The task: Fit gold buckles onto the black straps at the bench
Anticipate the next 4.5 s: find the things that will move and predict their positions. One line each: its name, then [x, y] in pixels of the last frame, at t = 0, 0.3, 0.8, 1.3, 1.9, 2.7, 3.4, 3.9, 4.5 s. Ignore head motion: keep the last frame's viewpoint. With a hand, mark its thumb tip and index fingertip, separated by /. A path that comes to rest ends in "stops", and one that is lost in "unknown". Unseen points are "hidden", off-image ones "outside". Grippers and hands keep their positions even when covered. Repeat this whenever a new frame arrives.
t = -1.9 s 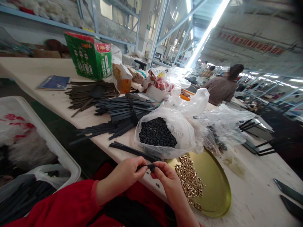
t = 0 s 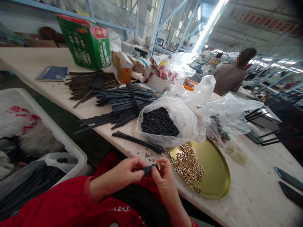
black strap with gold buckle: [147, 170] [145, 176] [145, 183] [145, 192] [144, 194] [142, 191] [142, 194] [141, 197] [137, 208]
left hand: [146, 174]/[146, 172] [148, 179]/[147, 178] [146, 185]/[146, 182] [144, 193]/[148, 189] [144, 193]/[140, 204] [141, 194]/[138, 204] [142, 196]/[136, 210] [140, 201]/[134, 211] [136, 212]/[130, 222]
right hand: [151, 167]/[157, 166] [150, 176]/[151, 175] [148, 182]/[148, 182] [148, 187]/[149, 189] [149, 191]/[147, 185] [147, 189]/[144, 183] [146, 196]/[142, 188] [147, 196]/[143, 189] [142, 205]/[138, 198]

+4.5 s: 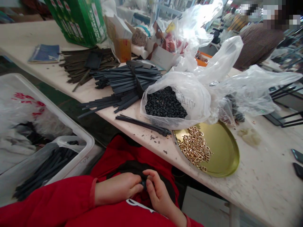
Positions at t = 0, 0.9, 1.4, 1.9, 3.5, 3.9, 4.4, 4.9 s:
black strap with gold buckle: [143, 183] [144, 181] [143, 183] [149, 159] hidden hidden hidden hidden
black strap: hidden hidden hidden hidden [132, 119] [140, 123] [142, 119] [144, 121]
left hand: [142, 186]/[137, 193] [140, 190]/[139, 193] [141, 190]/[141, 195] [146, 160]/[142, 162] [140, 113]/[143, 116] [143, 121]/[148, 122] [145, 115]/[149, 121] [149, 117]/[149, 125]
right hand: [148, 181]/[144, 175] [148, 185]/[143, 177] [147, 185]/[142, 176] [157, 157]/[153, 152] unknown

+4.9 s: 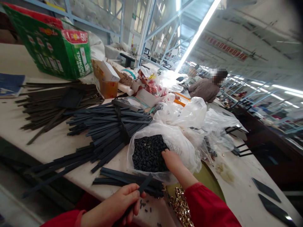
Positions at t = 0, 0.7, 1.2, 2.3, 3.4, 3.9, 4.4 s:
black strap: [136, 195] [138, 204] outside [158, 213] outside [166, 221] [162, 224]
gold buckle: hidden hidden hidden hidden hidden [176, 219] [171, 225]
left hand: [143, 192]/[143, 199] [145, 200]/[145, 204] outside [155, 219]/outside outside outside outside
right hand: [167, 156]/[164, 157] [161, 157]/[159, 155] [168, 212]/[165, 206] [186, 199]/[182, 196] [186, 202]/[184, 201] [174, 222]/[170, 221] outside/[162, 213]

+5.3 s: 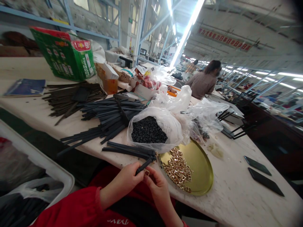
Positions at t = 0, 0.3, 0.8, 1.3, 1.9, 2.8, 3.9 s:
black strap: [142, 167] [142, 170] [144, 172] [146, 177] [146, 175] [145, 178] [141, 154]
gold buckle: [147, 172] [147, 176] [148, 174] [151, 174] [150, 173] [143, 179] hidden
left hand: [142, 172]/[145, 173] [145, 175]/[148, 177] [147, 176]/[148, 178] [145, 180]/[145, 186] [146, 180]/[145, 186] [145, 182]/[143, 186] [141, 158]/[142, 160]
right hand: [145, 177]/[143, 168] [147, 179]/[146, 174] [150, 176]/[149, 175] [154, 173]/[155, 171] [152, 173]/[153, 176] [149, 176]/[147, 179] [161, 136]/[159, 137]

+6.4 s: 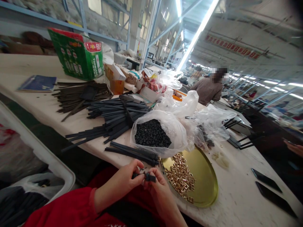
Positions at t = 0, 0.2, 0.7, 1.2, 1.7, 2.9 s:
black strap: [142, 175] [141, 180] [142, 184] [140, 198] [140, 206] hidden
gold buckle: [144, 173] [146, 182] [153, 180] [150, 197] [152, 202] hidden
small black loop: [148, 178] [147, 186] [146, 185] [141, 199] [141, 207] hidden
left hand: [143, 175]/[144, 169] [144, 180]/[140, 179] [143, 189]/[144, 187] [141, 202]/[142, 199] [137, 213]/[146, 203] [144, 156]/[144, 154]
right hand: [152, 174]/[150, 174] [148, 182]/[146, 182] [148, 180]/[153, 179] [146, 197]/[144, 200] [144, 205]/[144, 204] [151, 158]/[151, 154]

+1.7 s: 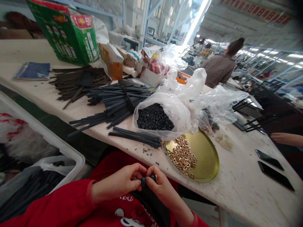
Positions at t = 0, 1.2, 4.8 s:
left hand: [140, 186]/[148, 179] [146, 139]/[146, 137] [134, 133]/[135, 137]
right hand: [147, 180]/[147, 179] [152, 141]/[153, 137] unknown

